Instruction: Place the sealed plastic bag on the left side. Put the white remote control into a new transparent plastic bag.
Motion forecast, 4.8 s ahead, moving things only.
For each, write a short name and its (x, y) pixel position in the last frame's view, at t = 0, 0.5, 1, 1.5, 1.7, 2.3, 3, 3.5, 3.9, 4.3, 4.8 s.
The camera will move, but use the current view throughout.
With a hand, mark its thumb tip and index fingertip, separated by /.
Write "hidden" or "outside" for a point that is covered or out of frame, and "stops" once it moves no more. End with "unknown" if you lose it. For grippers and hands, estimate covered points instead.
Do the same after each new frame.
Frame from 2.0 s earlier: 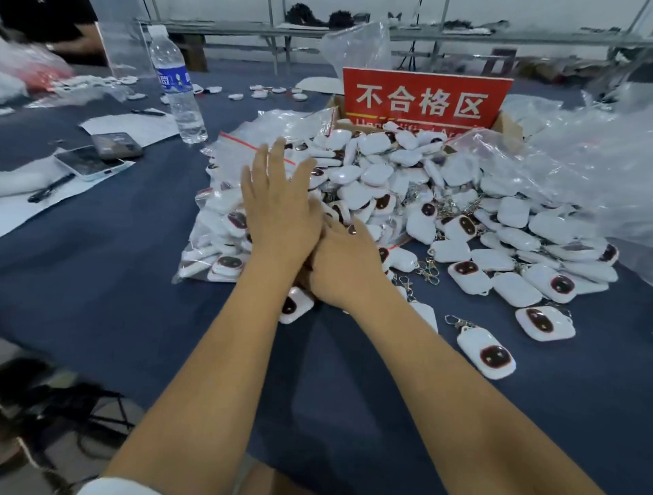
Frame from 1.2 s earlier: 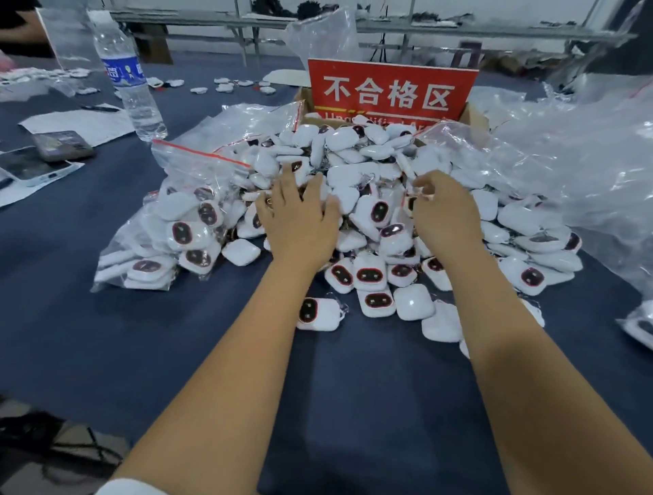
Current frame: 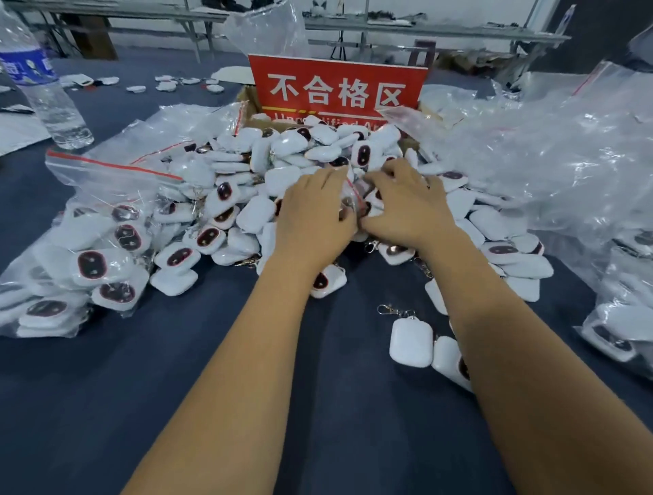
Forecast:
clear zip bag with red strip: (354, 198) (345, 176) (378, 167) (373, 158) (340, 190) (269, 207) (334, 158) (342, 150) (336, 157) (266, 123) (291, 142)
white keychain remote control: hidden hidden hidden hidden hidden hidden hidden hidden (330, 238) (318, 238) (358, 189)
left hand: (346, 202)/(347, 168) (340, 163)/(339, 133) (328, 176)/(338, 157) (313, 188)/(332, 150) (270, 200)/(293, 159) (329, 197)/(352, 181) (353, 190)/(362, 197) (327, 202)/(355, 198) (305, 176)/(316, 150) (256, 180)/(233, 119) (287, 199)/(302, 158)
right hand: (354, 217)/(361, 183) (356, 169)/(358, 173) (370, 189)/(378, 184) (383, 175)/(384, 155) (369, 210)/(377, 197) (356, 205)/(352, 217) (360, 183)/(363, 203) (374, 193)/(384, 195) (375, 201)/(380, 189) (316, 245)/(317, 227) (377, 178)/(363, 187)

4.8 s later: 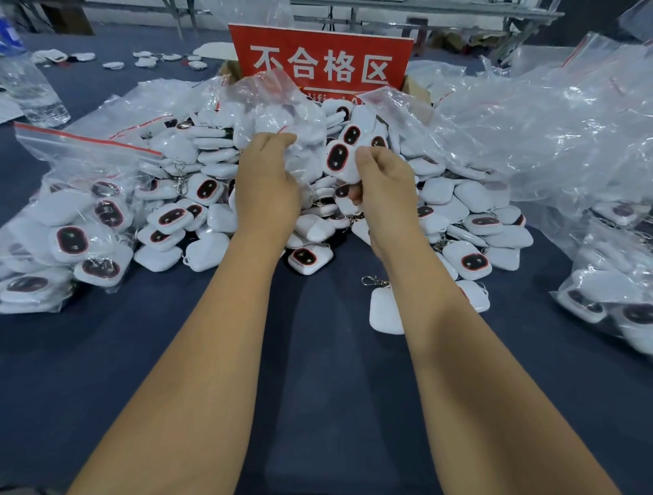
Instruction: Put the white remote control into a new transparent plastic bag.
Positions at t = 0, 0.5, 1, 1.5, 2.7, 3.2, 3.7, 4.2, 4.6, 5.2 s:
clear zip bag with red strip: (273, 114) (280, 108) (296, 108) (301, 109) (304, 111) (302, 110) (282, 130) (253, 164) (269, 151) (215, 158)
white keychain remote control: (342, 161) (334, 164) (336, 166) (341, 165) (345, 165) (347, 164) (375, 138) (345, 152) (339, 168) hidden
left hand: (271, 174)/(286, 132) (300, 164)/(316, 147) (324, 159)/(344, 151) (323, 156)/(337, 150) (335, 166)/(338, 166) (330, 163)/(344, 157) (327, 180)/(325, 135) (337, 166)/(322, 114) (341, 175)/(347, 124) (279, 153)/(276, 107)
right hand: (361, 151)/(347, 160) (332, 177)/(334, 160) (334, 184)/(328, 162) (339, 181)/(335, 160) (346, 170)/(335, 167) (343, 172)/(338, 165) (374, 143)/(382, 141) (339, 154)/(352, 147) (341, 159)/(377, 152) (318, 207)/(311, 210)

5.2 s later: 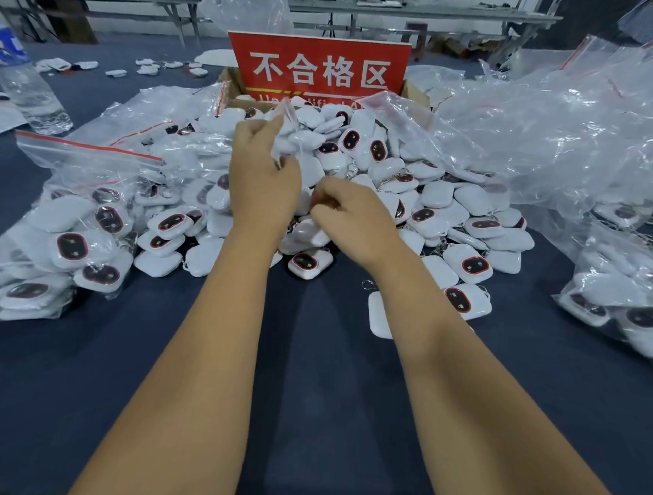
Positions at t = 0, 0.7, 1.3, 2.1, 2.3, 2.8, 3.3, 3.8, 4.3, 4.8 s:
clear zip bag with red strip: (214, 163) (217, 170) (224, 167) (239, 169) stops
white keychain remote control: hidden (308, 209) (353, 162) (337, 173) (337, 172) (340, 170) (338, 170) (339, 170) (366, 155) (349, 153)
left hand: (278, 158)/(276, 112) (286, 172)/(295, 145) (305, 174)/(310, 142) (315, 166)/(326, 184) (328, 168)/(336, 178) (333, 169)/(337, 180) (330, 171)/(334, 174) (330, 168)/(335, 170) (326, 184)/(322, 140) (335, 191)/(341, 176)
right hand: (318, 211)/(310, 214) (313, 213)/(301, 208) (345, 174)/(354, 162) (335, 187)/(328, 159) (335, 187)/(331, 157) (343, 176)/(335, 167) (341, 176)/(334, 167) (338, 184)/(332, 169) (360, 163)/(376, 154) (340, 162)/(352, 152)

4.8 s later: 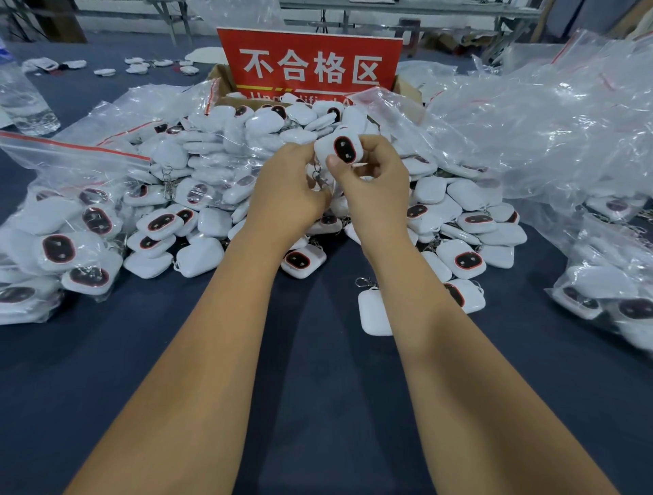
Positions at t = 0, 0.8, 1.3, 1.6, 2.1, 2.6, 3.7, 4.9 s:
clear zip bag with red strip: (229, 171) (247, 169) (248, 166) (224, 114) (219, 170) (219, 173) stops
white keychain remote control: (340, 149) (337, 164) (327, 168) hidden hidden hidden hidden hidden
white keychain remote control: hidden hidden hidden hidden (323, 193) (336, 171) (327, 171) (326, 171)
left hand: (326, 188)/(333, 173) (328, 196)/(334, 138) (334, 178)/(324, 118) (243, 137)/(211, 71) (292, 171)/(293, 133) (293, 168)/(304, 141) (305, 162)/(316, 166) (311, 167)/(316, 171)
right hand: (331, 158)/(343, 148) (318, 167)/(356, 150) (341, 159)/(356, 154) (342, 183)/(334, 161) (331, 199)/(315, 191) (345, 156)/(343, 149) (330, 193)/(320, 163) (331, 173)/(320, 166)

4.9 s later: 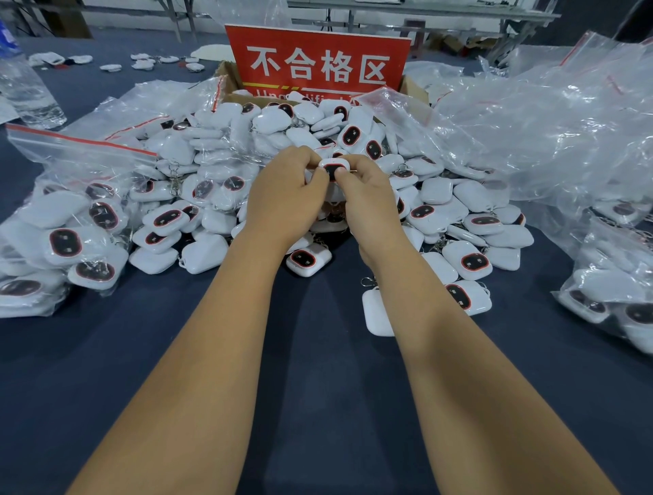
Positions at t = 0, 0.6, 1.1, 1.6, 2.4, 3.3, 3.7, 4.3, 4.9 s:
clear zip bag with red strip: (230, 173) (229, 173) (229, 175) (231, 174) (240, 172) (283, 153) (285, 152) (221, 172) (226, 174)
white keychain remote control: (334, 169) (332, 167) (360, 153) (358, 148) (328, 168) hidden hidden hidden hidden
white keychain remote control: hidden hidden hidden hidden hidden (303, 200) (304, 199) (332, 173) (347, 155)
left hand: (319, 165)/(323, 169) (320, 167)/(317, 173) (317, 178)/(326, 141) (325, 186)/(332, 162) (328, 169)/(334, 125) (259, 172)/(263, 113) (260, 160)/(266, 112) (278, 161)/(290, 124) (314, 172)/(320, 140)
right hand: (338, 172)/(327, 164) (337, 171)/(324, 162) (361, 151)/(361, 149) (360, 152)/(371, 145) (327, 160)/(344, 160) (355, 190)/(332, 168) (303, 203)/(308, 186) (338, 183)/(339, 162) (340, 171)/(342, 151)

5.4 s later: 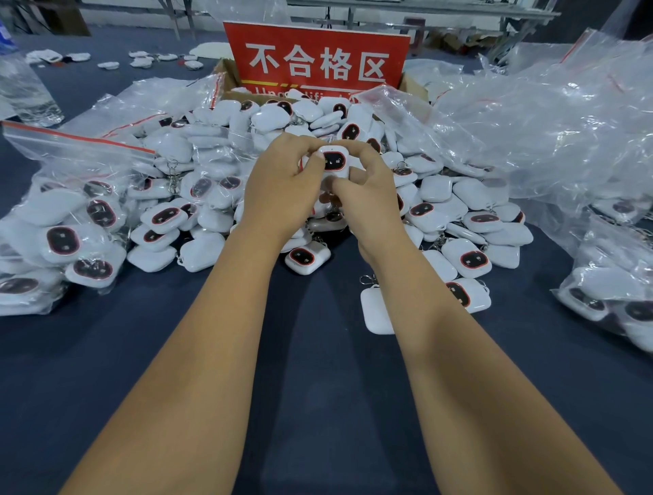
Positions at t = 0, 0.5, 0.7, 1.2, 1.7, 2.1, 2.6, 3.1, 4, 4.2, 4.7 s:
clear zip bag with red strip: (227, 171) (227, 171) (227, 171) (228, 171) (228, 171) (229, 171) (230, 171) (234, 169) (240, 162) (240, 162) (281, 146)
white keychain remote control: (332, 163) (333, 164) (333, 163) (332, 164) (334, 163) (336, 159) (358, 149) (334, 155) (320, 161) hidden hidden
left hand: (315, 152)/(330, 143) (321, 154)/(329, 160) (324, 158)/(330, 167) (321, 163)/(326, 169) (323, 159)/(325, 169) (325, 157)/(332, 158) (321, 186)/(335, 132) (332, 175)/(330, 122) (320, 166)/(329, 112) (326, 162)/(326, 106) (264, 161)/(256, 85)
right hand: (333, 188)/(326, 152) (334, 188)/(327, 154) (329, 183)/(322, 153) (333, 172)/(323, 158) (334, 171)/(322, 155) (337, 167)/(327, 154) (361, 150)/(372, 147) (329, 159)/(345, 155) (327, 157)/(306, 177) (329, 153)/(309, 182) (326, 209)/(308, 191)

